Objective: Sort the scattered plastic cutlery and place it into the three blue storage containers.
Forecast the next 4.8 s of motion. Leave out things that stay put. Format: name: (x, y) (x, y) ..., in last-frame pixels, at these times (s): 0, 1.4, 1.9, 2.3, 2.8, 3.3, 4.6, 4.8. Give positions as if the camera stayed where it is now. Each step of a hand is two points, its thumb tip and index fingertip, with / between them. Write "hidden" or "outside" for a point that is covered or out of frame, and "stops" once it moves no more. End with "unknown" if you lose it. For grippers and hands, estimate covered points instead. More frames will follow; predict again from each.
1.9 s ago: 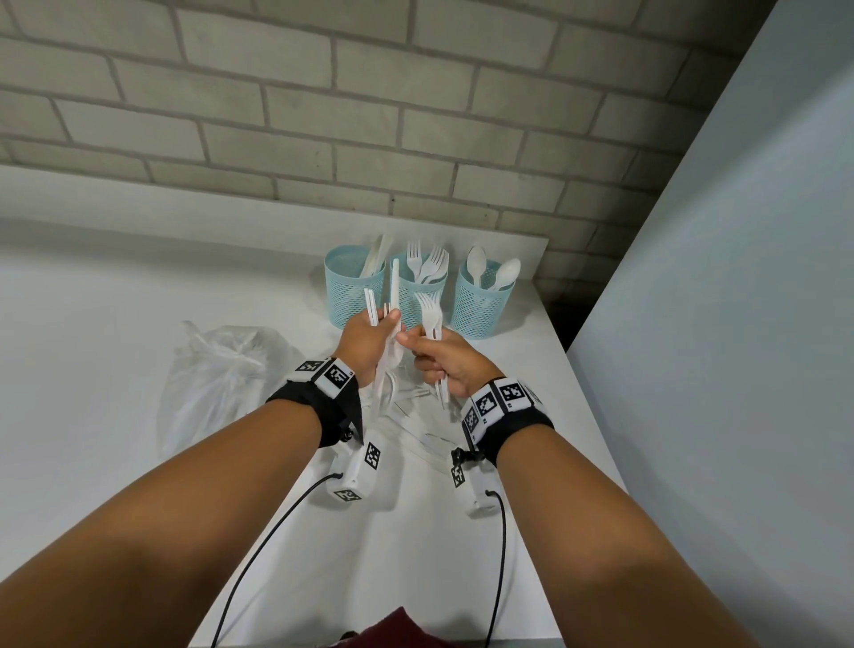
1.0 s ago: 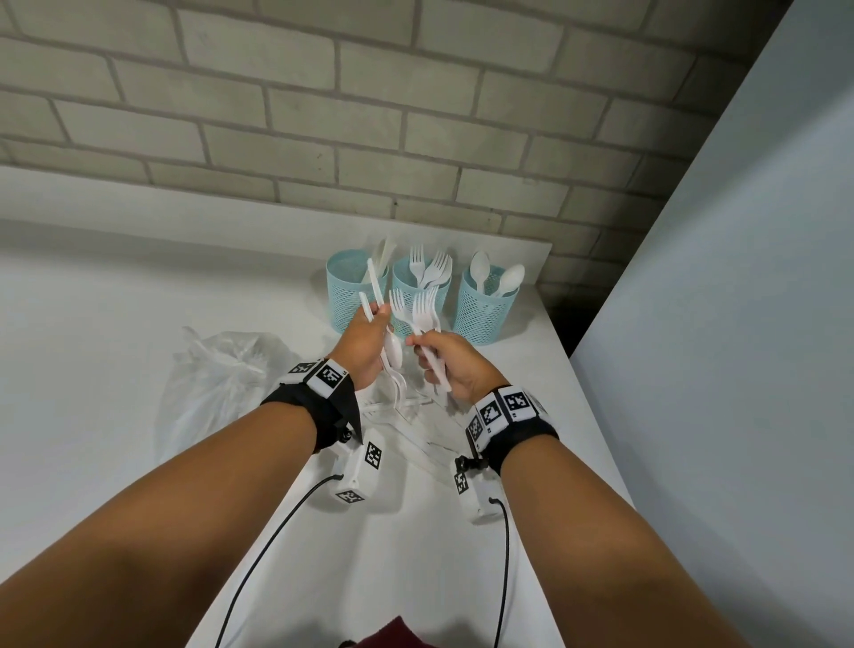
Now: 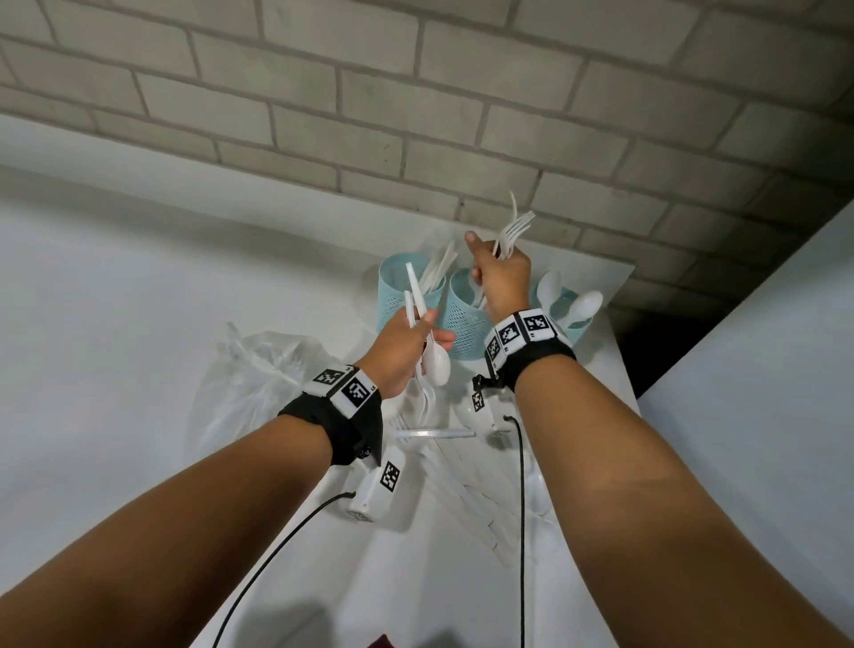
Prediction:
bunch of white plastic forks: (500, 251) hidden (502, 302) stops
white plastic spoon: (426, 325) (475, 345) (512, 285) (533, 274) (619, 265) hidden hidden hidden
pair of white plastic forks: (418, 361) (438, 381) (421, 354) (442, 355) (486, 345) (487, 313) hidden hidden
left hand: (431, 307)/(436, 306) (464, 325)/(487, 344) (416, 301)/(448, 324) (432, 316)/(448, 346) (470, 324)/(495, 333) (482, 334)/(489, 321) (425, 473)/(412, 390) (401, 488)/(399, 395)
right hand: (470, 236)/(475, 252) (477, 302)/(484, 287) (550, 298)/(547, 301) (538, 291)/(527, 273) (584, 278)/(584, 266) (567, 278)/(582, 262) (501, 258)/(516, 235) (544, 252)/(545, 241)

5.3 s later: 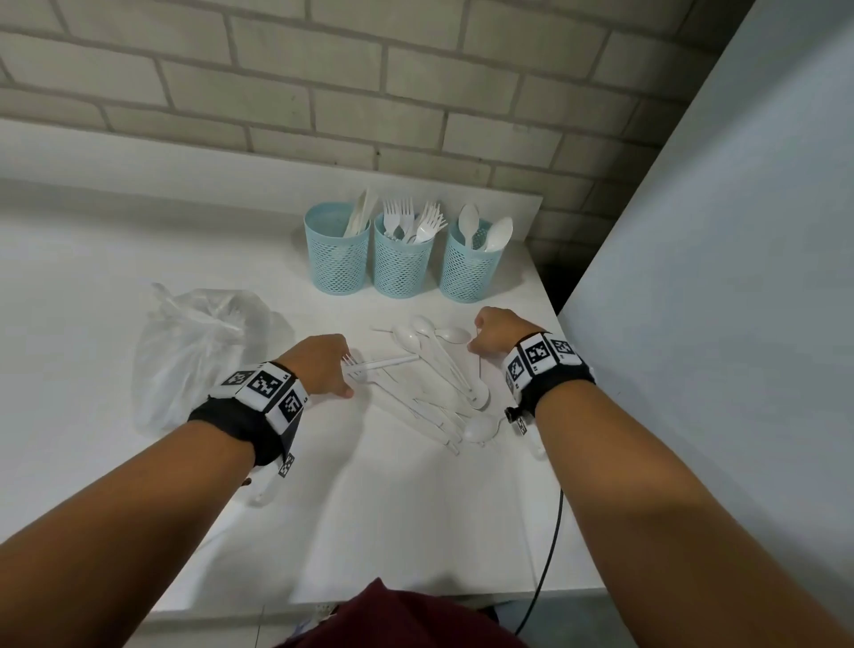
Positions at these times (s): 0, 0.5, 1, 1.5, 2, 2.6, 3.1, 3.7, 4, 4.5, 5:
bunch of mixed white plastic cutlery: (430, 381) (430, 381) (425, 383) (414, 382) (402, 379) (390, 369) (389, 357) (350, 325) (342, 309) (377, 301) (381, 307)
white plastic knife: hidden hidden hidden hidden hidden hidden hidden (480, 302) (484, 301) (452, 284) (413, 301)
white plastic fork: hidden hidden hidden hidden hidden hidden hidden (356, 317) (351, 293) (392, 280) (387, 279)
left hand: (351, 390)/(341, 352) (355, 381)/(344, 351) (366, 373)/(355, 373) (383, 365)/(364, 355) (400, 369)/(394, 362) (377, 357)/(388, 358) (376, 337)/(380, 346) (353, 320)/(360, 322) (354, 303)/(358, 300) (389, 313)/(391, 294) (377, 290)/(399, 287)
right hand: (472, 348)/(480, 327) (476, 334)/(481, 340) (528, 371)/(533, 383) (437, 380)/(438, 378) (394, 377)/(409, 369) (390, 376)/(400, 372) (415, 357)/(417, 351) (468, 297)/(456, 289) (478, 269)/(471, 265) (447, 255)/(414, 271) (409, 267)/(378, 272)

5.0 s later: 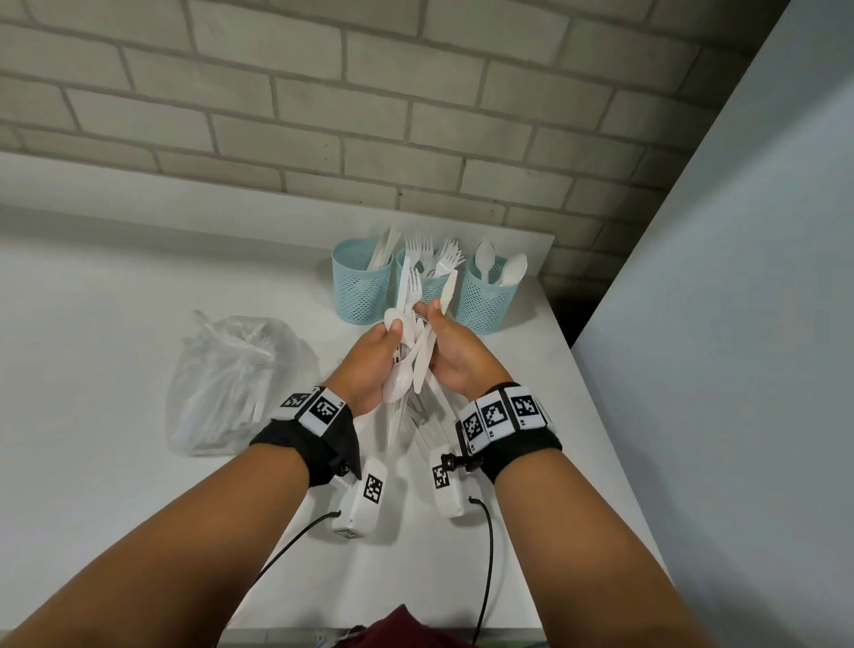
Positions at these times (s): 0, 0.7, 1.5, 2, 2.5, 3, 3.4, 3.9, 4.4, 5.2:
bunch of mixed white plastic cutlery: (404, 337) (403, 332) (394, 313) (377, 311) (386, 311) stops
white plastic knife: (434, 331) (430, 337) (420, 326) (399, 316) (434, 253) (433, 270) (438, 278) (461, 275) (455, 299) (497, 260)
white plastic knife: hidden hidden hidden hidden hidden hidden (402, 335) (399, 336) (401, 333) (459, 287)
white plastic fork: (410, 310) (415, 315) (402, 297) (383, 295) (395, 294) (397, 293) (399, 287) stops
left hand: (400, 321)/(421, 318) (425, 348)/(422, 325) (417, 323)/(416, 305) (395, 315)/(392, 302) (394, 311)/(402, 304) (398, 312)/(409, 305) (404, 314)/(412, 306) (404, 322)/(410, 316) (403, 315)/(410, 312) (401, 315)/(411, 313)
right hand: (430, 300)/(401, 304) (422, 316)/(423, 312) (418, 292)/(427, 294) (405, 311)/(397, 299) (423, 275)/(420, 282) (405, 299)/(406, 303) (406, 301)/(411, 304) (431, 280)/(429, 290) (422, 283)/(425, 287) (471, 263)/(462, 262)

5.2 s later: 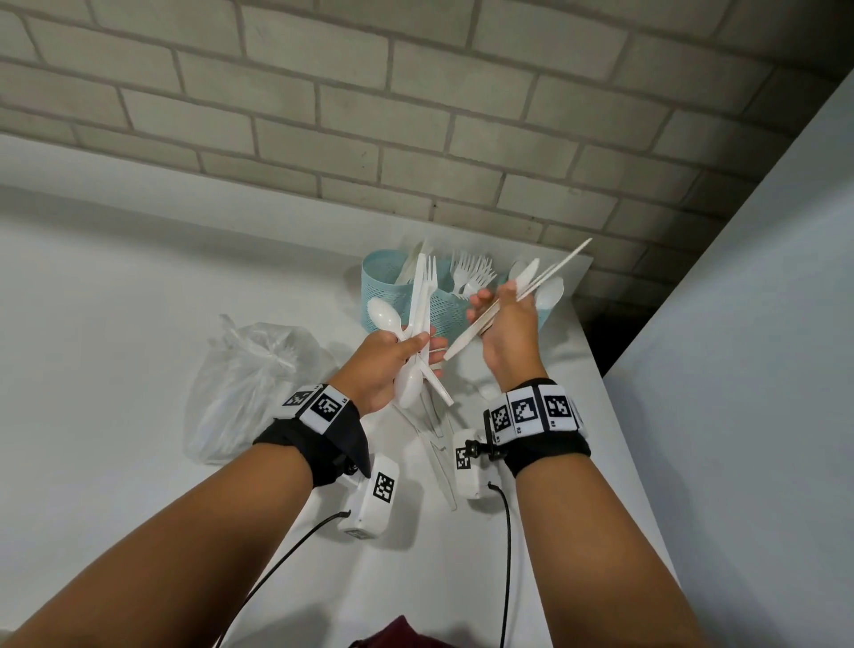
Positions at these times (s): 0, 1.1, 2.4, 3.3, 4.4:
bunch of mixed white plastic cutlery: (415, 334) (366, 305) (417, 325) (411, 331) (389, 330)
white plastic knife: (534, 285) (452, 208) hidden hidden hidden
white plastic knife: (491, 310) (436, 218) hidden hidden hidden
white plastic fork: (426, 305) (366, 275) (435, 298) (481, 286) hidden
left hand: (428, 335)/(438, 334) (375, 304)/(382, 298) (433, 319)/(444, 315) (432, 326)/(437, 320) (406, 308)/(419, 313)
right hand: (506, 285)/(496, 284) (432, 190)/(420, 212) (431, 288)/(428, 292) (455, 274)/(444, 291) (404, 250)/(407, 274)

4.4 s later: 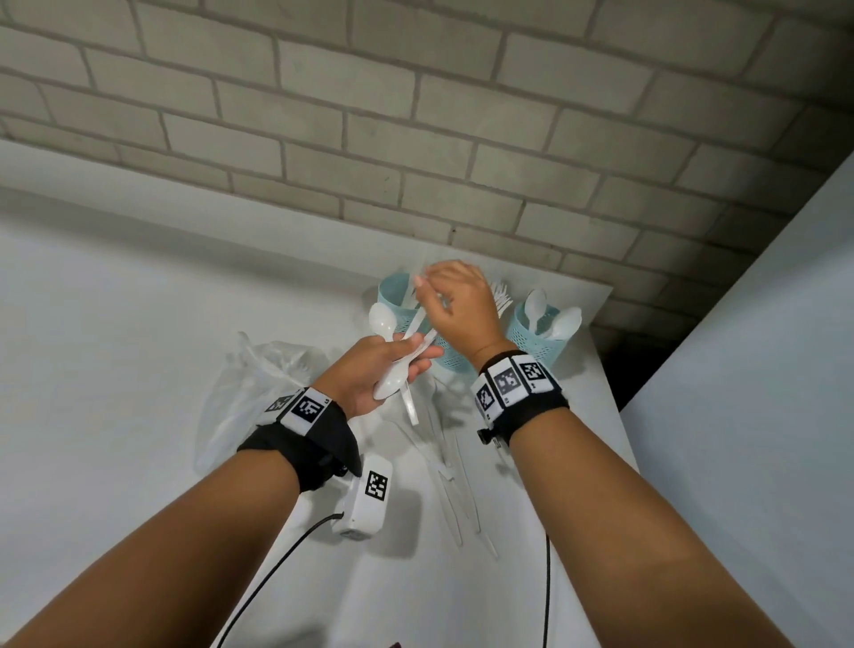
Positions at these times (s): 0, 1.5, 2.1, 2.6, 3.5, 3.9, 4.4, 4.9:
bunch of mixed white plastic cutlery: (402, 355) (396, 347) (397, 342) (394, 338) (419, 358) (418, 354) (430, 359) (446, 360)
white plastic fork: hidden (435, 326) (446, 350) (456, 329) (460, 323) (449, 338) (439, 349) (448, 342)
left hand: (420, 335)/(433, 339) (407, 322)/(423, 324) (398, 319)/(409, 319) (390, 308)/(422, 330) (428, 338)/(447, 349) (422, 334)/(446, 331) (430, 335)/(452, 338) (447, 335)/(460, 347)
right hand: (421, 277)/(423, 300) (459, 321)/(445, 348) (449, 328)/(425, 366) (451, 337)/(442, 328) (461, 318)/(437, 326) (453, 334)/(435, 329) (450, 330)/(447, 319) (465, 316)/(460, 325)

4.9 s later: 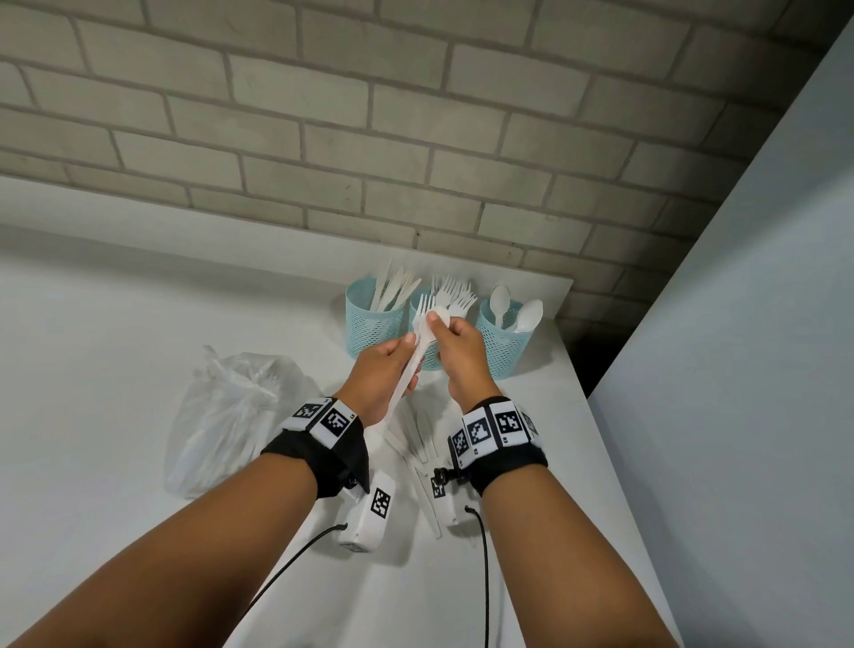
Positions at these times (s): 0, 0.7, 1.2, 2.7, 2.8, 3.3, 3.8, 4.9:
bunch of mixed white plastic cutlery: (415, 358) (519, 288) (514, 297) (517, 315) stops
white plastic fork: (415, 341) (429, 275) (432, 282) hidden hidden hidden hidden hidden
white plastic spoon: hidden hidden hidden hidden hidden (481, 388) (507, 394) (460, 379)
bunch of white plastic knives and spoon: (419, 468) (419, 468) (419, 468) (429, 472) (420, 474) (392, 438) (378, 424) (368, 424)
left hand: (413, 334)/(428, 345) (429, 255)/(442, 252) (432, 261)/(441, 250) (445, 443)/(398, 414) (431, 436)/(410, 419) (405, 428)/(396, 426) (388, 412)/(383, 408) (378, 413)/(403, 409)
right hand: (430, 314)/(427, 324) (523, 263)/(526, 253) (519, 270)/(525, 261) (462, 426)/(469, 411) (468, 423)/(475, 415) (502, 396)/(497, 384) (507, 355)/(501, 360) (441, 338)/(443, 340)

